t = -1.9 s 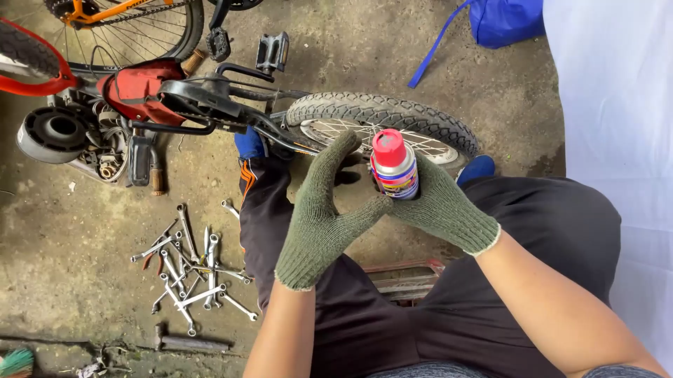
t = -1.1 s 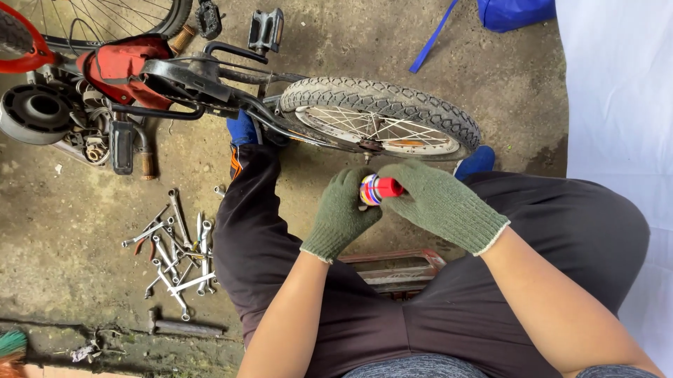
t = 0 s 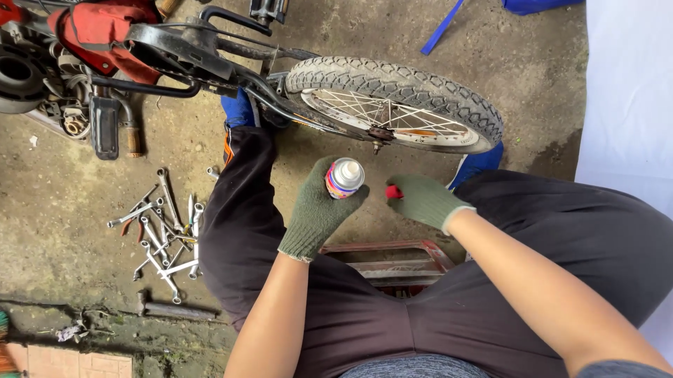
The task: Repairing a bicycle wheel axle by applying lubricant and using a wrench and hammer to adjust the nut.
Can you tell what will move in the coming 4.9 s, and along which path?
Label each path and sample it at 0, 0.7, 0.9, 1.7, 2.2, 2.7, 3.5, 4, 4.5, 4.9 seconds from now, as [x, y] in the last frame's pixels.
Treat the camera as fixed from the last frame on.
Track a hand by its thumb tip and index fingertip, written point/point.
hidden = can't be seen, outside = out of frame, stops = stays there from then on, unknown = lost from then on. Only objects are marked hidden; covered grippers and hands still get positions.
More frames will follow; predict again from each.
lubricant spray can: [344, 180] [323, 168] [327, 162] [377, 179] [379, 185] [377, 183] [357, 183] [364, 188] [369, 193] [379, 192]
red spray can cap: [393, 192] [386, 168] stops
thin red spray straw: [329, 181] [304, 164] [309, 158] [384, 175] [394, 186] [396, 183] [417, 149] [402, 152] [402, 153] [410, 164]
left hand: [368, 195]/[343, 162] [363, 172]/[324, 152] [363, 166]/[320, 140] [395, 194]/[379, 159] [384, 198]/[376, 164] [388, 197]/[377, 163] [387, 199]/[368, 164] [386, 193]/[353, 137] [389, 198]/[362, 146] [403, 203]/[379, 154]
right hand: [390, 201]/[389, 187] [378, 178]/[395, 162] [398, 192]/[406, 177] [398, 185]/[396, 169] [400, 194]/[409, 183] [394, 189]/[388, 170] [446, 147]/[451, 135] [431, 153]/[429, 146] [429, 155]/[428, 147] [423, 168]/[420, 148]

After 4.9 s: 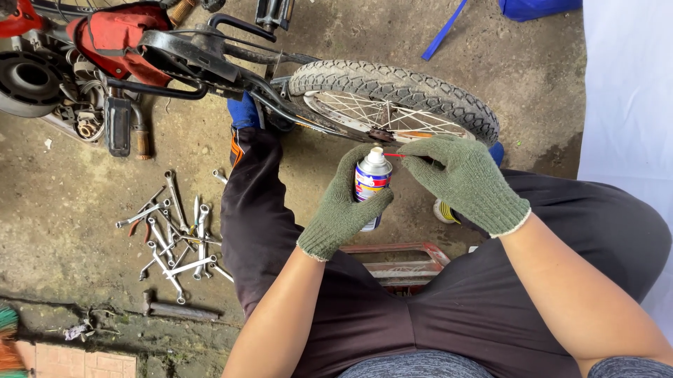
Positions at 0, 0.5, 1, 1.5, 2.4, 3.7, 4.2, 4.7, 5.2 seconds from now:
lubricant spray can: [371, 185] [370, 191] [369, 189] [368, 189] [369, 181] [369, 176] [370, 171] [365, 171] [369, 180]
thin red spray straw: [400, 156] [396, 158] [394, 153] [393, 153] [389, 157] stops
left hand: [394, 195]/[372, 148] [388, 188]/[371, 149] [386, 186]/[369, 149] [385, 186]/[369, 147] [393, 186]/[372, 149] [389, 187]/[374, 146] [388, 182]/[372, 143] [391, 179]/[369, 142] [396, 179]/[375, 147]
right hand: [412, 160]/[410, 142] [406, 163]/[403, 151] [404, 162]/[401, 149] [404, 161]/[401, 148] [398, 160]/[400, 151] [398, 169]/[402, 159] [397, 170]/[396, 149] [396, 178]/[391, 150] [400, 162]/[402, 149]

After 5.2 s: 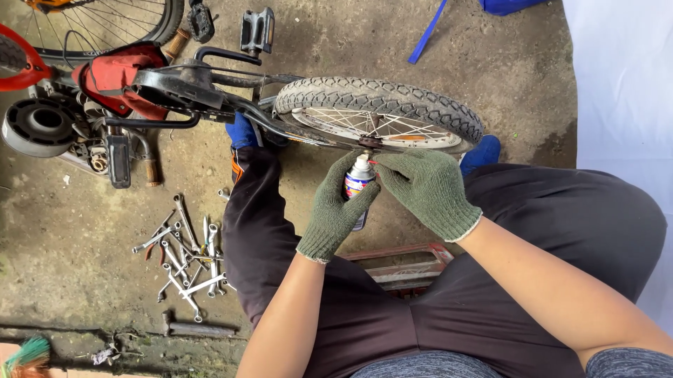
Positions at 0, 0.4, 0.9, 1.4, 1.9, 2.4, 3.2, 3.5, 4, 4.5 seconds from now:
lubricant spray can: [359, 187] [361, 187] [362, 187] [345, 181] [338, 181] [373, 200] [399, 194] stops
left hand: [384, 185]/[362, 155] [384, 187]/[364, 156] [386, 188]/[366, 156] [368, 178]/[341, 151] [362, 172]/[331, 150] [367, 188]/[356, 176] [284, 153]/[288, 153] [280, 166]/[294, 153] [292, 159]/[300, 150] [298, 155]/[302, 150]
right hand: [387, 168]/[387, 155] [381, 165]/[384, 167] [380, 164]/[380, 161] [387, 164]/[392, 150] [384, 159]/[393, 127] [367, 217]/[376, 175] [389, 210]/[394, 170] [381, 211]/[385, 172] [385, 208]/[387, 171] [382, 203]/[388, 168]

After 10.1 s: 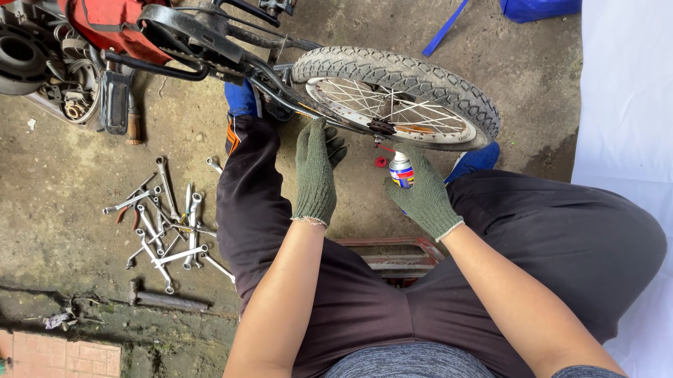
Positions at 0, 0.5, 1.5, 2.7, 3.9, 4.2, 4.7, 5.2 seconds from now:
lubricant spray can: [402, 172] [401, 174] [401, 175] [404, 170] [406, 168] [405, 170] [402, 172] [470, 187]
thin red spray straw: [387, 148] [386, 150] [388, 151] [390, 144] [391, 142] [390, 147] [389, 147] [439, 148]
left hand: [315, 123]/[320, 124] [317, 123]/[320, 123] [317, 123]/[321, 122] [319, 125]/[322, 124] [317, 124]/[320, 123] [317, 123]/[319, 122] [315, 123]/[320, 121] [363, 155]/[358, 155]
right hand: [390, 186]/[400, 149] [390, 186]/[398, 150] [391, 187]/[398, 151] [392, 183]/[400, 145] [392, 181]/[403, 143] [394, 185]/[402, 146] [393, 186]/[402, 149] [431, 209]/[474, 147]

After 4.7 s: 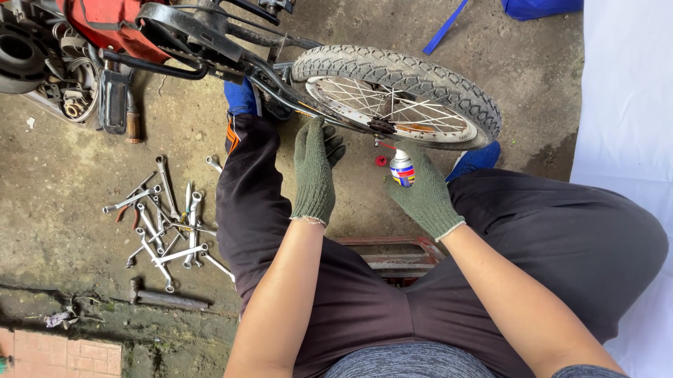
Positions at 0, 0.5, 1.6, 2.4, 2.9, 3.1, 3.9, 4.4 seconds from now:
lubricant spray can: [402, 171] [470, 187] [452, 171] [432, 168] [422, 164] stops
thin red spray straw: [388, 146] [439, 147] [425, 140] [409, 136] [401, 134] [400, 134] [402, 134] [402, 126]
left hand: [314, 122]/[319, 120] [362, 154]/[358, 154] [393, 177]/[387, 159] [352, 154]/[347, 142] [346, 133]/[339, 123] [352, 134]/[344, 126] [355, 138]/[350, 129] [368, 158]/[366, 150]
right hand: [392, 185]/[401, 147] [431, 208]/[474, 147] [433, 186]/[446, 149] [415, 171]/[428, 136] [407, 171]/[417, 135] [405, 170]/[416, 134] [407, 167]/[417, 132] [399, 167]/[427, 126]

